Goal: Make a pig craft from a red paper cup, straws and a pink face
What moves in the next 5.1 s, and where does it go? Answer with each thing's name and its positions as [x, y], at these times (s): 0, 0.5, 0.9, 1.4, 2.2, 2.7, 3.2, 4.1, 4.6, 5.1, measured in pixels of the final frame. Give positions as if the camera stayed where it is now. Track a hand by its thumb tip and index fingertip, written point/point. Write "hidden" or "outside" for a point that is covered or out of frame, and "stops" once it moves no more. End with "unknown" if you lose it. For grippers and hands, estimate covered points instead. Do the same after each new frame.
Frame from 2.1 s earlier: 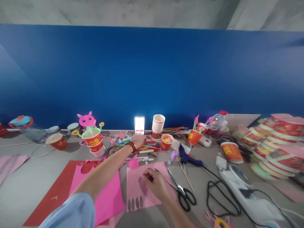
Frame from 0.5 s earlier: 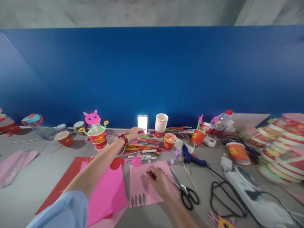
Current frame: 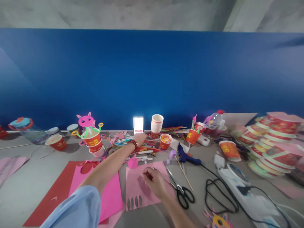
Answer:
pale pink straw: hidden hidden hidden [139, 131] [130, 167] [127, 165] [139, 192] [141, 190] [143, 188] [144, 187]
right hand: [144, 174]/[144, 178] [144, 173]/[145, 178] [144, 174]/[145, 179] [145, 175]/[145, 179] [151, 165]/[150, 170] [143, 172]/[142, 175] [135, 184]/[137, 187] [136, 180]/[141, 182] [137, 178]/[141, 181] [141, 174]/[145, 179]

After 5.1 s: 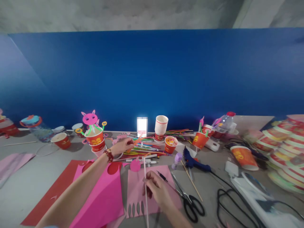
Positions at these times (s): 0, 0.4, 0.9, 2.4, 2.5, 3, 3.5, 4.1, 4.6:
pale pink straw: [146, 192] [155, 183] [151, 182] [154, 178] [154, 180] [153, 179] [155, 178] [154, 181] [158, 176]
bunch of orange straws: [137, 141] [141, 168] [145, 190] [134, 180] [132, 183] [138, 198] [138, 201] [141, 199] [144, 191]
left hand: [134, 146]/[133, 146] [140, 170]/[137, 175] [138, 177]/[141, 167] [127, 176]/[132, 177] [118, 166]/[131, 177] [143, 190]/[143, 199] [144, 189]/[146, 199] [146, 192]/[146, 199] [147, 190]/[147, 198]
right hand: [143, 177]/[147, 184] [152, 170]/[152, 176] [141, 185]/[144, 185] [141, 183]/[145, 185] [143, 186]/[146, 187] [142, 188]/[144, 179] [143, 179]/[146, 180] [143, 179]/[146, 185] [146, 174]/[150, 180]

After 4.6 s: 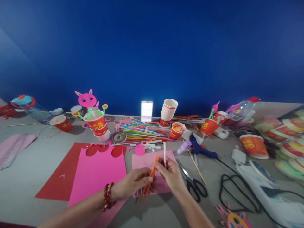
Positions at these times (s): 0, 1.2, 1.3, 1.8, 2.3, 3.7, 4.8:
pale pink straw: [165, 163] [168, 163] [168, 164] [167, 165] [165, 164] [163, 163] [150, 177]
bunch of orange straws: [151, 176] [149, 169] [148, 171] [147, 175] [146, 180] [149, 183] [147, 183]
left hand: [155, 176]/[154, 182] [149, 155]/[143, 158] [152, 167]/[147, 168] [141, 134]/[141, 140] [153, 171]/[158, 178] [151, 171]/[156, 176] [150, 170]/[151, 173]
right hand: [154, 161]/[157, 165] [159, 156]/[159, 162] [157, 157]/[158, 163] [158, 158]/[156, 155] [154, 162]/[156, 163] [152, 162]/[155, 164] [151, 166]/[143, 162]

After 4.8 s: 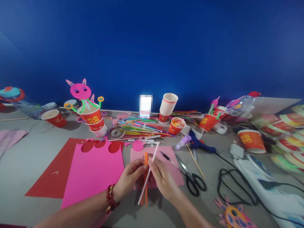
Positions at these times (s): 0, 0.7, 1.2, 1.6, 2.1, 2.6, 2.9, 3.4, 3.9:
pale pink straw: [149, 173] [150, 169] [147, 170] [148, 179] [149, 185] [148, 185] [148, 188] [147, 192] [148, 194]
bunch of orange straws: [145, 179] [142, 180] [140, 180] [145, 183] [146, 183] [146, 184] [147, 189] [147, 188] [148, 192]
left hand: [149, 166]/[149, 168] [149, 170]/[152, 172] [146, 166]/[151, 175] [152, 170]/[153, 180] [151, 174]/[159, 180] [151, 170]/[158, 183] [152, 170]/[160, 187] [151, 169]/[159, 183] [152, 172]/[160, 191]
right hand: [149, 161]/[141, 157] [145, 164]/[141, 156] [150, 160]/[153, 165] [146, 162]/[153, 169] [151, 158]/[149, 162] [148, 161]/[148, 166] [147, 163]/[149, 169] [151, 158]/[149, 164] [146, 164]/[144, 171]

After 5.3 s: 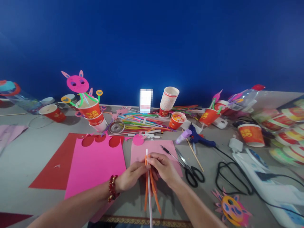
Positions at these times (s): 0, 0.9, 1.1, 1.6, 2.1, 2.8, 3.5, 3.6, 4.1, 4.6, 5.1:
bunch of orange straws: [150, 184] [149, 183] [149, 184] [151, 185] [150, 183] [149, 183] [149, 182] [149, 182] [149, 183] [149, 183] [149, 177]
left hand: [152, 164]/[159, 182] [153, 163]/[159, 184] [152, 164]/[159, 185] [151, 163]/[161, 182] [151, 164]/[163, 175] [152, 165]/[162, 179] [152, 165]/[163, 177] [152, 165]/[163, 176] [151, 164]/[160, 180] [154, 164]/[158, 185] [153, 159]/[157, 165]
right hand: [147, 158]/[142, 164] [146, 157]/[140, 162] [146, 156]/[140, 162] [146, 156]/[141, 163] [147, 158]/[141, 164] [148, 155]/[141, 162] [147, 157]/[141, 162] [147, 156]/[141, 162] [146, 157]/[141, 162] [146, 155]/[145, 166] [150, 152]/[147, 160]

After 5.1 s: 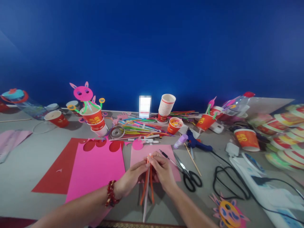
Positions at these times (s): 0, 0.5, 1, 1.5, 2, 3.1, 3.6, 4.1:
pale pink straw: [147, 188] [147, 190] [145, 190] [121, 176] [120, 181] [138, 164] [135, 167] [137, 173]
bunch of orange straws: [148, 181] [148, 184] [146, 184] [121, 171] [118, 178] [137, 161] [136, 164] [137, 171]
roll of clear tape: [117, 133] [117, 133] [117, 133] [117, 133] [114, 133] [150, 160] [155, 163] [155, 160]
left hand: [151, 163]/[155, 169] [154, 163]/[155, 172] [154, 163]/[154, 171] [128, 154]/[130, 162] [122, 162]/[124, 172] [141, 161]/[149, 155] [139, 158]/[147, 161] [138, 157]/[143, 163]
right hand: [148, 156]/[145, 164] [149, 156]/[147, 167] [149, 155]/[147, 167] [149, 152]/[145, 156] [116, 134]/[114, 133] [153, 164]/[152, 164] [159, 159]/[149, 161] [160, 159]/[149, 161]

